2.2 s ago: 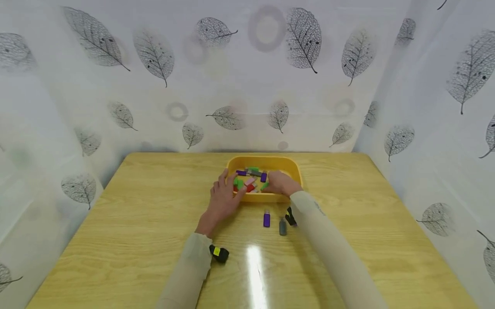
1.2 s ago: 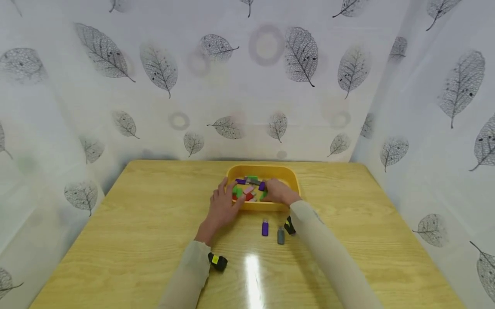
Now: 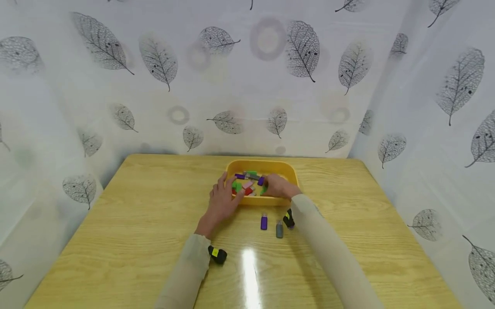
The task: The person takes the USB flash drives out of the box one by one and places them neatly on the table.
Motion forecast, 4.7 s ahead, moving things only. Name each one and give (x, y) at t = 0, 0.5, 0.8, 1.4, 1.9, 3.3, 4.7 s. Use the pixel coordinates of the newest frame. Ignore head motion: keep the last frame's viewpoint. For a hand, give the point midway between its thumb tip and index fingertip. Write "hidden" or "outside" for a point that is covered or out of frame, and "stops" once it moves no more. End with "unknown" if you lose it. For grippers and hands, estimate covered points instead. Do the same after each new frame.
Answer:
green USB flash drive: (265, 189) (265, 187) (264, 184) (262, 185) (263, 189) (262, 202) (256, 219)
right hand: (260, 192) (261, 189) (262, 186) (260, 185) (260, 188) (259, 203) (253, 222)

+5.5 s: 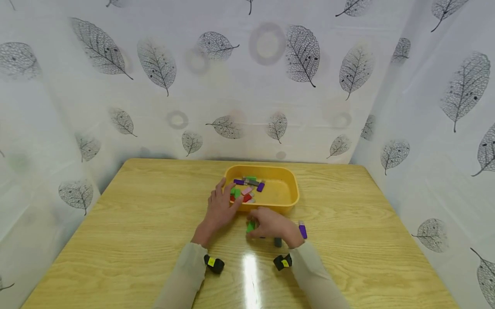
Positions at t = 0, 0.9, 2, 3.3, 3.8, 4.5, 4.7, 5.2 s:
right hand: (247, 231) (248, 232) (248, 230) (248, 232) (249, 230) (251, 202) (254, 196) (252, 191)

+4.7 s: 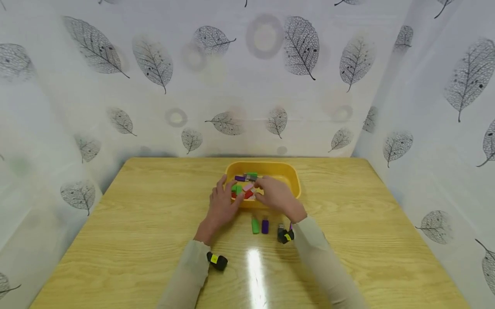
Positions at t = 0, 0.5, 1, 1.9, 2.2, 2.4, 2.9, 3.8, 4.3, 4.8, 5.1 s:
right hand: (255, 193) (253, 188) (251, 189) (258, 186) (261, 186) (262, 185) (261, 186) (264, 187) stops

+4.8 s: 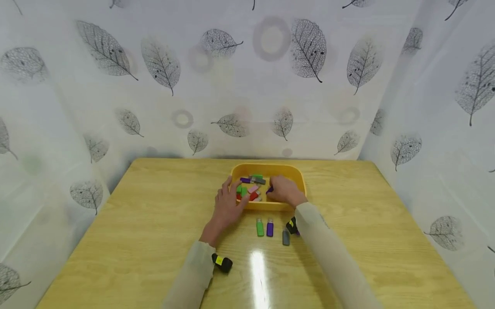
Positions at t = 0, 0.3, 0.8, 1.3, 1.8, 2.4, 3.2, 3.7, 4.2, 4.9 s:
purple USB flash drive: (270, 190) (269, 189) (266, 190) (269, 192) (270, 194) (272, 197) (270, 204) (263, 211) (280, 221) (268, 222)
right hand: (269, 193) (267, 193) (264, 193) (268, 194) (268, 197) (271, 200) (268, 207) (260, 215) (276, 223) (266, 226)

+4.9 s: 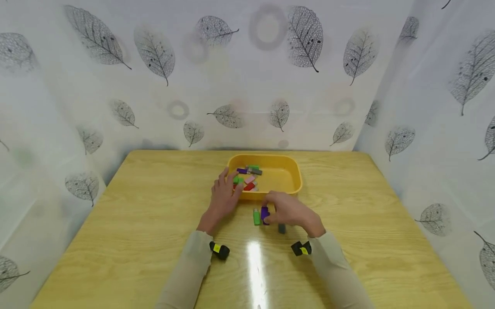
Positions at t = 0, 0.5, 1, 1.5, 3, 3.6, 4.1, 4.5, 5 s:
purple USB flash drive: (265, 213) (249, 216) stops
right hand: (263, 216) (249, 219) (247, 224) (245, 224) (261, 177) (258, 182) stops

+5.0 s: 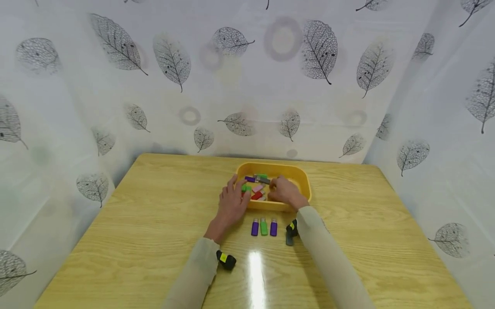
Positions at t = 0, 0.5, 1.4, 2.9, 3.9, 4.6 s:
right hand: (269, 192) (269, 193) (268, 190) (260, 192) (258, 191) (264, 189)

